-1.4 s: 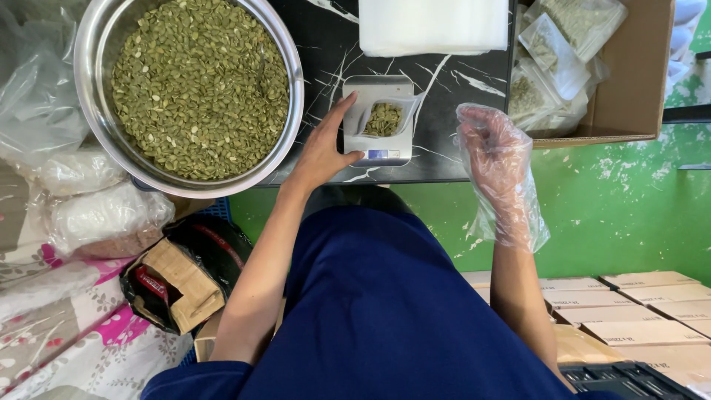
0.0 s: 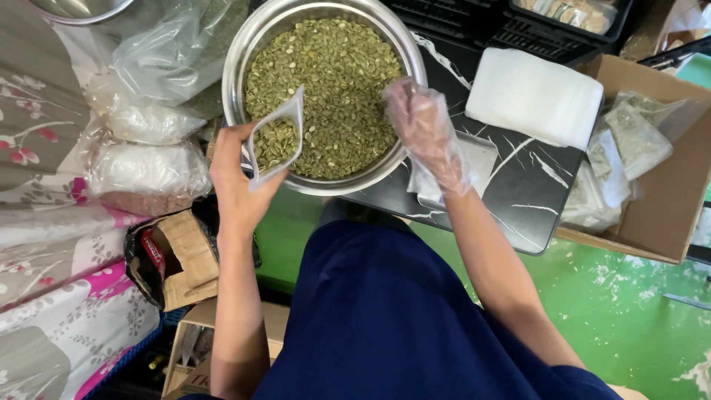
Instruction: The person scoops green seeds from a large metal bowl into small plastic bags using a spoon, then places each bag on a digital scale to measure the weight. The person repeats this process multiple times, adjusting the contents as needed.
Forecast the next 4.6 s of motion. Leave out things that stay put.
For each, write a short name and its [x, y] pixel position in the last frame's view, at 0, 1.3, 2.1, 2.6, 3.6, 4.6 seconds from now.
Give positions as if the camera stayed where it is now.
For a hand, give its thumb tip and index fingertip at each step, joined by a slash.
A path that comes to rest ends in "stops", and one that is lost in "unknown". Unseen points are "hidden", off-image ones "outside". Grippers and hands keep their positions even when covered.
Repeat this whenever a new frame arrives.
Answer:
small clear zip bag: [276, 142] [285, 124] [322, 101] [326, 96] [447, 166] [502, 170]
metal spoon: [391, 104] [435, 106] [465, 107] [462, 100] [401, 112] [401, 112]
left hand: [286, 156]/[262, 126] [294, 142]/[266, 107] [295, 130]/[282, 92] [318, 122]/[292, 90] [428, 183]/[442, 140] [457, 186]/[459, 139]
right hand: [394, 92]/[385, 87] [482, 88]/[453, 99] [547, 94]/[508, 106] [553, 92]/[510, 102] [491, 166]/[488, 135] [564, 191]/[578, 175]

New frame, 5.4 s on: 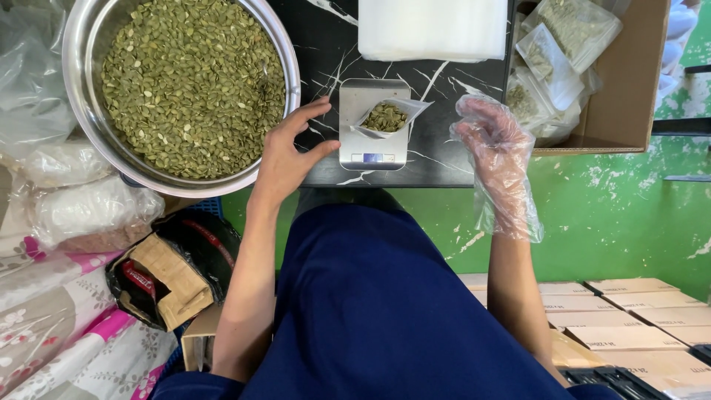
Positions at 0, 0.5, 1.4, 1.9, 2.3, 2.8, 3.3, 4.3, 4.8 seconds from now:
small clear zip bag: [387, 118] [386, 119] [390, 151] [381, 154] [388, 156] [397, 138] [540, 85] [585, 86] [585, 86]
small clear zip bag: hidden hidden hidden hidden hidden hidden hidden [382, 22] [423, 84]
left hand: [342, 146]/[332, 106] [363, 138]/[359, 114] [347, 134]/[342, 146] [367, 140]/[359, 157] [387, 140]/[369, 154] [366, 59]/[396, 91] [547, 42]/outside [351, 34]/[327, 21] [404, 102]/[386, 86]
right hand: [453, 124]/[465, 105] [415, 128]/[423, 104] [422, 120]/[438, 115] [383, 136]/[407, 122] [391, 143]/[411, 141] [364, 182]/[376, 129] [594, 123]/[614, 99] [520, 129]/[523, 127] [466, 86]/[432, 78]

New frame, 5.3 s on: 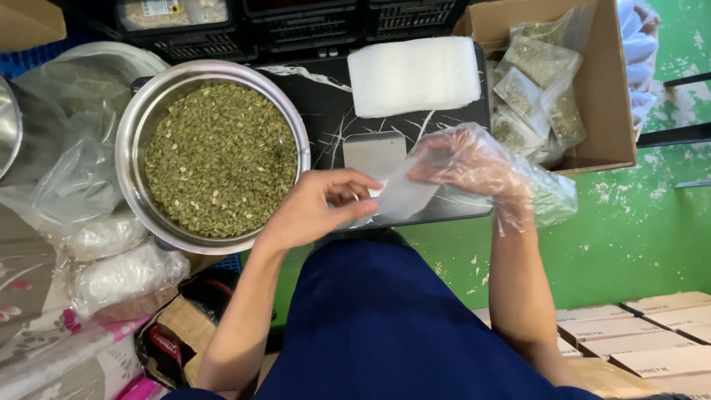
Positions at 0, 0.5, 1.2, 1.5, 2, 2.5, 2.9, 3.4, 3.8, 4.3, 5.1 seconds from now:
small clear zip bag: [407, 189] [331, 171] [385, 165] [364, 155] [372, 122] [339, 122] [346, 159] [347, 177] [337, 175] [340, 191] [311, 268]
left hand: [374, 207]/[381, 185] [373, 238]/[352, 238] [377, 218]/[364, 224] [376, 211]/[367, 222] [353, 186]/[356, 187] [337, 196]/[360, 180] [293, 173]/[260, 140] [281, 169]/[274, 172] [277, 171]/[264, 172] [244, 181]/[239, 150] [325, 305]/[340, 229]
right hand: [416, 181]/[414, 171] [351, 215]/[366, 191] [386, 195]/[390, 211] [402, 175]/[401, 205] [388, 188]/[391, 205] [353, 204]/[370, 241] [375, 195]/[395, 215] [357, 197]/[374, 200] [343, 213]/[349, 206] [361, 248]/[351, 242] [341, 284]/[338, 263]

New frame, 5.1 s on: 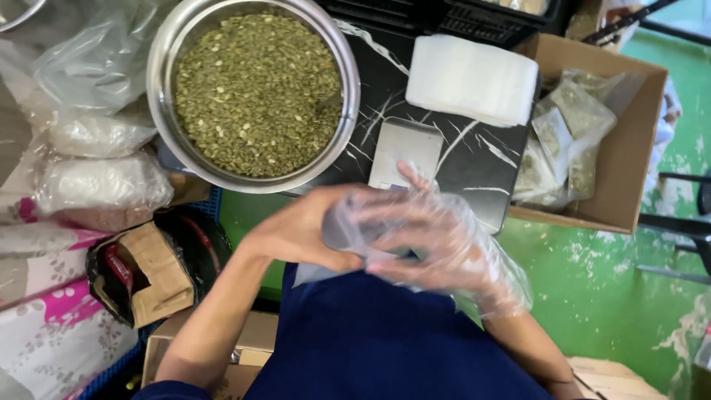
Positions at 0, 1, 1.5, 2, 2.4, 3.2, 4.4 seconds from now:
small clear zip bag: [353, 228] [135, 87] [242, 70] [96, 43] [126, 60] [143, 21] [172, 28]
metal spoon: hidden [305, 87] [229, 49] [304, 41] [269, 44] outside outside
left hand: [357, 267]/[389, 199] [166, 122]/[102, 31] [248, 119]/[232, 18] [140, 77]/outside [160, 92]/[95, 8] [181, 44]/outside [199, 53]/outside
right hand: [382, 252]/[385, 231] [364, 66]/[338, 94] [317, 38]/[298, 68] [329, 49]/[331, 65] [331, 31]/[309, 60] [352, 8]/[333, 34] [392, 79]/[352, 34]

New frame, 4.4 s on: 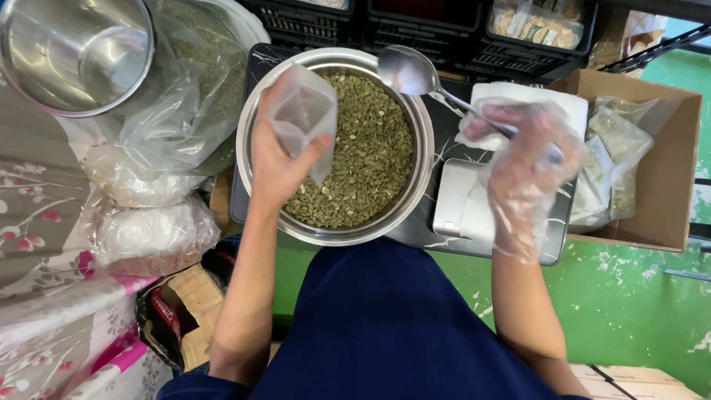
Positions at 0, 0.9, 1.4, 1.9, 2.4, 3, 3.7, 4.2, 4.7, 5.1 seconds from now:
small clear zip bag: [302, 119] [276, 151] [287, 125] [259, 131] [322, 133] [280, 129] [296, 125] [313, 119] [307, 131] [416, 184]
metal spoon: [461, 106] [392, 148] [426, 136] [391, 157] [427, 111] [407, 121] [430, 108] [452, 122] [413, 145] [429, 158]
left hand: [329, 139]/[299, 80] [310, 178]/[292, 108] [318, 144]/[276, 83] [290, 152]/[231, 82] [347, 165]/[304, 88] [312, 148]/[276, 88] [322, 156]/[278, 79] [340, 146]/[299, 71] [336, 160]/[292, 80] [435, 221]/[419, 139]
right hand: [521, 159]/[478, 119] [441, 127]/[406, 144] [466, 114]/[434, 135] [433, 130]/[403, 152] [480, 43]/[434, 101] [431, 101]/[414, 113] [518, 55]/[471, 97] [489, 128]/[464, 124] [417, 136]/[412, 134] [470, 197]/[466, 168]

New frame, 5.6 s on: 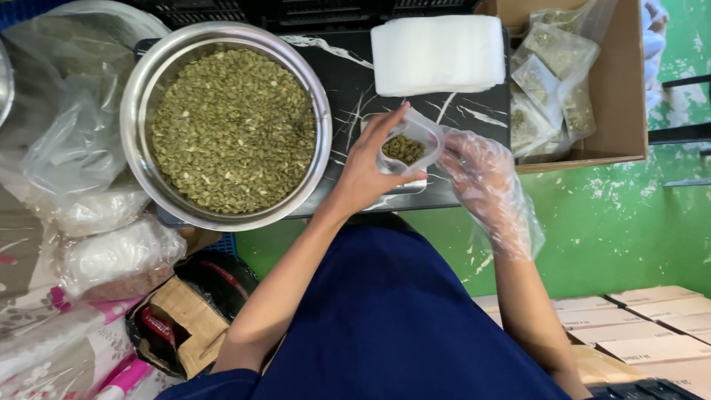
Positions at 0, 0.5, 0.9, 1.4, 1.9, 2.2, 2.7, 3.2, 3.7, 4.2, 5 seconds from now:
small clear zip bag: [407, 144] [413, 145] [413, 145] [413, 145] [414, 142] [349, 164] [103, 212] [116, 191] [156, 134] [165, 122] [237, 152]
metal spoon: [307, 118] [307, 118] [307, 118] [307, 118] [307, 118] [307, 118] [291, 127] [302, 99] [232, 97] [236, 86] [313, 116]
left hand: [426, 178]/[405, 105] [408, 202]/[366, 96] [365, 165]/[340, 106] [386, 189]/[380, 112] [426, 162]/[406, 112] [380, 178]/[333, 119] [163, 200]/[73, 190] [173, 189]/[84, 161] [210, 158]/[135, 102] [217, 149]/[151, 87] [284, 173]/[234, 100]
right hand: [436, 155]/[433, 140] [458, 155]/[459, 131] [463, 150]/[463, 131] [460, 150]/[460, 132] [450, 143]/[449, 126] [383, 119]/[378, 100] [290, 112]/[284, 117] [314, 74]/[309, 93] [278, 69]/[267, 96] [260, 91]/[261, 111] [323, 124]/[330, 90]

